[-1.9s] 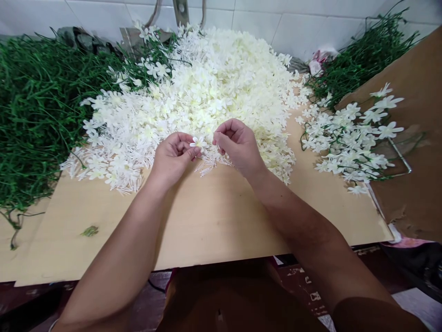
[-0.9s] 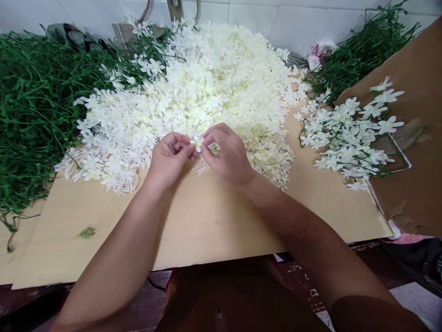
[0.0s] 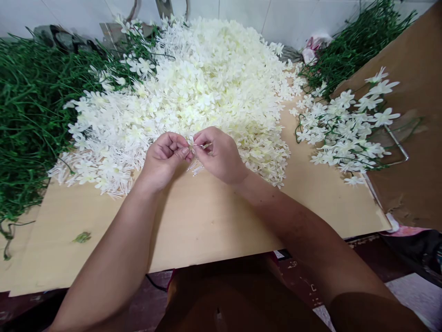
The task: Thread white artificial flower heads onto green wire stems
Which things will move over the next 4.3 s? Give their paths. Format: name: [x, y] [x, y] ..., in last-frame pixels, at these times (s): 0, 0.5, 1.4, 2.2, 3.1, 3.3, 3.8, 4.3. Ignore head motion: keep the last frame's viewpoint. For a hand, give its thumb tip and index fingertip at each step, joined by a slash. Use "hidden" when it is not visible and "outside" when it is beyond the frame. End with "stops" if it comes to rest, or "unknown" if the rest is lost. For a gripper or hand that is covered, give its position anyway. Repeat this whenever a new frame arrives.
left hand: [198, 150]/[185, 147] [194, 150]/[181, 145] [199, 148]/[187, 145] [198, 144]/[194, 142] [194, 144]/[183, 144] [194, 144]/[179, 145] [191, 147]/[177, 146] [187, 153]/[179, 154]
right hand: [197, 147]/[198, 150] [188, 146]/[197, 147] [185, 146]/[199, 145] [199, 145]/[203, 150] [193, 149]/[194, 151] [192, 150]/[193, 155] [190, 152]/[187, 159] [191, 152]/[189, 152]

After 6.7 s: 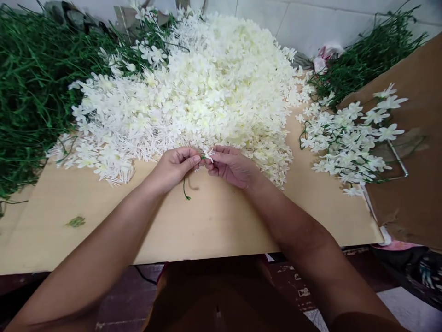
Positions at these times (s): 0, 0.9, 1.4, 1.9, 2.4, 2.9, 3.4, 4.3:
white artificial flower head: [208, 153] [205, 157] [205, 157] [205, 157] [205, 161] stops
forked green wire stem: [185, 180] [180, 181] [180, 182] [179, 183] [177, 187] [175, 188] [178, 186] [176, 191]
left hand: [209, 160]/[200, 164] [207, 162]/[199, 165] [209, 162]/[200, 165] [206, 162]/[198, 166] [205, 165]/[197, 168] [201, 166]/[196, 170] [203, 165]/[198, 169] [204, 163]/[196, 173]
right hand: [207, 156]/[211, 155] [203, 158]/[209, 159] [202, 157]/[209, 159] [200, 160]/[211, 160] [201, 164]/[211, 162] stops

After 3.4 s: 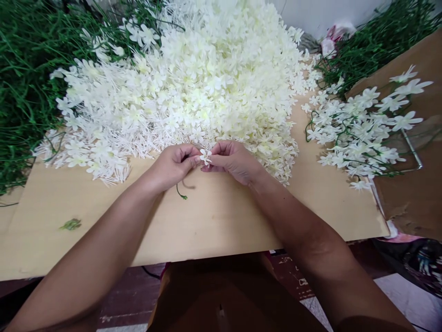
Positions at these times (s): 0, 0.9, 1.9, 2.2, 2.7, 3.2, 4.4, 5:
white artificial flower head: [205, 157] [206, 157] [226, 152] [228, 173] [220, 192] stops
forked green wire stem: [178, 184] [176, 189] [211, 166] [215, 204] [206, 229] stops
white artificial flower head: hidden hidden hidden hidden hidden hidden [194, 175] [188, 190]
left hand: [204, 160]/[198, 165] [205, 158]/[196, 169] [210, 181]/[209, 186] [198, 168]/[196, 174] [181, 144]/[187, 137] [196, 141]/[201, 135] [224, 148]/[212, 144] [194, 141]/[194, 130]
right hand: [200, 162]/[214, 158] [200, 164]/[213, 159] [229, 156]/[236, 155] [222, 175]/[236, 175] [219, 155]/[207, 155] [217, 146]/[208, 147] [213, 145]/[219, 147] [221, 140]/[227, 140]

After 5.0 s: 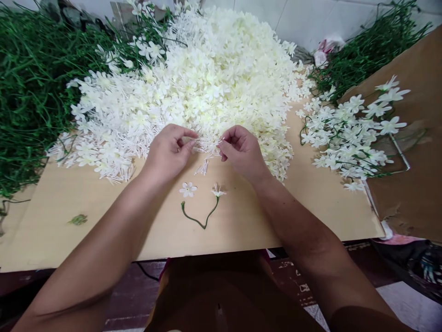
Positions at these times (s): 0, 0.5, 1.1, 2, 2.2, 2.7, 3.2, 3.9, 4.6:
white artificial flower head: [218, 192] [218, 192] [218, 192] [218, 192] [218, 192] [218, 192] [215, 228] [213, 201] [202, 208]
forked green wire stem: [204, 227] [204, 227] [204, 227] [204, 227] [204, 227] [204, 227] [189, 227] [189, 187] [185, 193]
white artificial flower head: [188, 189] [193, 185] [201, 153] [202, 152] [202, 151] [208, 151] [198, 185] [205, 158] [202, 163]
left hand: [194, 144]/[195, 134] [200, 174]/[200, 173] [206, 150]/[198, 148] [209, 153]/[201, 151] [211, 151]/[201, 152] [198, 163]/[188, 165] [184, 194]/[181, 197] [202, 163]/[197, 161] [198, 165]/[196, 165]
right hand: [219, 142]/[224, 142] [213, 155]/[212, 151] [207, 153]/[209, 152] [209, 152]/[208, 155] [203, 155]/[204, 150] [209, 151]/[214, 154] [194, 197]/[200, 181] [203, 161]/[209, 158] [193, 170]/[205, 163]

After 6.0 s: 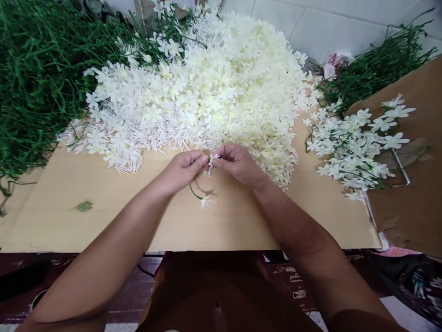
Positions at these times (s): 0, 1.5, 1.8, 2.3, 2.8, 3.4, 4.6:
white artificial flower head: hidden hidden hidden hidden [196, 132] [185, 125] [200, 136]
left hand: [215, 159]/[206, 172] [209, 152]/[209, 166] [194, 140]/[195, 155] [191, 143]/[193, 147] [197, 136]/[201, 134] [191, 121]/[188, 122] [199, 137]/[202, 135]
right hand: [205, 168]/[215, 161] [272, 134]/[269, 133] [214, 146]/[208, 144] [224, 131]/[229, 132] [231, 137]/[229, 131] [224, 148]/[220, 150] [225, 154]/[225, 154]

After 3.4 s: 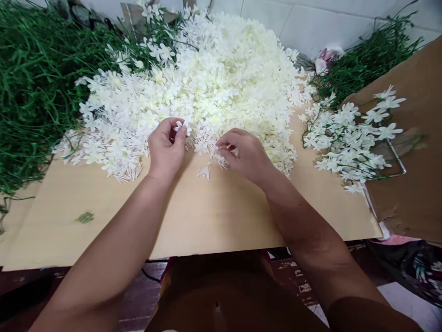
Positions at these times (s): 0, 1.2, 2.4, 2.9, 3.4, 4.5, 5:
white artificial flower head: [182, 128] [198, 139] [209, 146] [210, 147] [212, 146] [222, 143] [216, 144]
left hand: [187, 125]/[184, 126] [197, 140]/[199, 138] [209, 149]/[209, 143] [211, 149]/[213, 141] [211, 148]/[206, 146] [82, 105]/[55, 121] [40, 47]/[19, 65]
right hand: [222, 149]/[219, 151] [224, 154]/[223, 155] [216, 145]/[215, 149] [214, 148]/[215, 151] [210, 144]/[219, 145] [209, 146]/[220, 145] [212, 152]/[216, 148]

